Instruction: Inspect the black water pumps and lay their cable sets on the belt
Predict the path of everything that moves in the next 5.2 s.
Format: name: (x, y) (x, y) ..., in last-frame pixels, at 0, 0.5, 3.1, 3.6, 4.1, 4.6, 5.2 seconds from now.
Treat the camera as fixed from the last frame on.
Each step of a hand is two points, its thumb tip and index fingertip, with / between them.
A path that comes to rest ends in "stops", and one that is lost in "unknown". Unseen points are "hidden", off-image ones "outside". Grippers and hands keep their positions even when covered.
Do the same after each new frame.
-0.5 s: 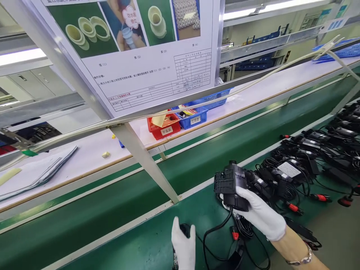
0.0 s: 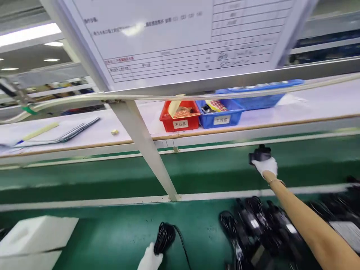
black water pump: (260, 155) hidden (224, 161) (172, 173) stops
coiled black cable set with adapter and red plug: (164, 238) (170, 236) (228, 161) (224, 196) (214, 168) (212, 165) (210, 167)
left hand: (163, 252)/(160, 249) (162, 245)/(171, 245) (221, 163)/(217, 162) (228, 204)/(220, 198) (209, 173)/(206, 173) (210, 170)/(207, 171) (205, 170)/(202, 169)

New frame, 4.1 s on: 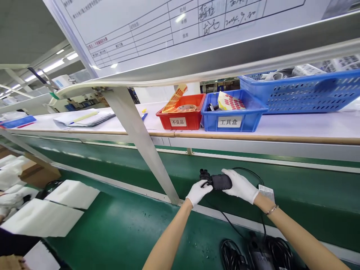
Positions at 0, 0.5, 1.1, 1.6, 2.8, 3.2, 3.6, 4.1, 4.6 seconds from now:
coiled black cable set with adapter and red plug: (222, 182) (218, 177) (212, 179) (210, 180) (205, 177) stops
black water pump: (260, 257) (260, 257) (260, 257) (260, 257) (260, 257) (260, 257) (265, 262) (268, 256) outside
coiled black cable set with adapter and red plug: (233, 256) (233, 256) (233, 256) (233, 256) (233, 256) (233, 256) (233, 256) outside (207, 248)
left hand: (213, 186)/(211, 185) (214, 183)/(211, 183) (208, 181)/(206, 179) (201, 185)/(202, 176) (190, 185)/(189, 179) (211, 219)/(208, 210) outside outside (120, 229)/(130, 217)
right hand: (223, 188)/(219, 171) (215, 179)/(216, 173) (221, 162)/(214, 172) (217, 182)/(212, 176) (280, 244)/(280, 241) (248, 260)/(254, 258) (259, 263)/(267, 258) (259, 251)/(266, 252) outside

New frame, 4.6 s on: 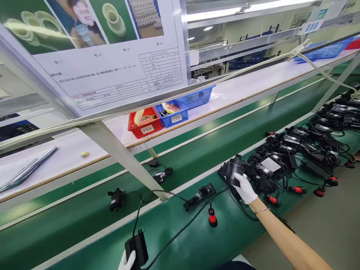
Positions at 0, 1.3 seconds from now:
black water pump: (235, 172) (187, 186)
coiled black cable set with adapter and red plug: (198, 197) (170, 223)
left hand: (135, 244)/(135, 238) (172, 184)/(185, 181)
right hand: (234, 170)/(228, 166) (210, 198)/(204, 208)

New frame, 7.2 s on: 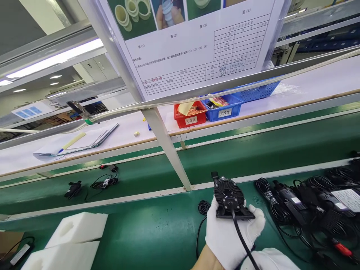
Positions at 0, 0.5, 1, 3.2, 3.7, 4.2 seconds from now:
black water pump: (229, 198) (245, 207) (264, 218) (284, 237) (254, 149) (246, 151)

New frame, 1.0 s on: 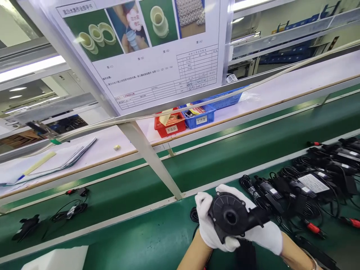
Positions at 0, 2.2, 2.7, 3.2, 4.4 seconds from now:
black water pump: (233, 216) (235, 225) (229, 147) (223, 152) (192, 177)
coiled black cable set with adapter and red plug: (196, 216) (196, 216) (196, 216) (196, 216) (212, 213)
left hand: (235, 236)/(212, 202) (233, 237)/(206, 213) (210, 244)/(207, 227) (209, 246)/(208, 232) (232, 235)/(236, 245)
right hand: (221, 217)/(214, 192) (243, 213)/(231, 202) (231, 156)/(233, 154) (227, 162)/(228, 159) outside/(250, 252)

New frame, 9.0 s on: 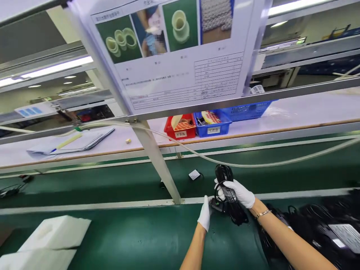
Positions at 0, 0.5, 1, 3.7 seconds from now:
coiled black cable set with adapter and red plug: (228, 194) (233, 175) (230, 181) (174, 174)
left hand: (206, 191)/(216, 199) (198, 197)/(218, 205) unknown
right hand: (223, 182)/(216, 183) (228, 164)/(224, 166) (225, 171)/(221, 171) (197, 202)/(197, 200)

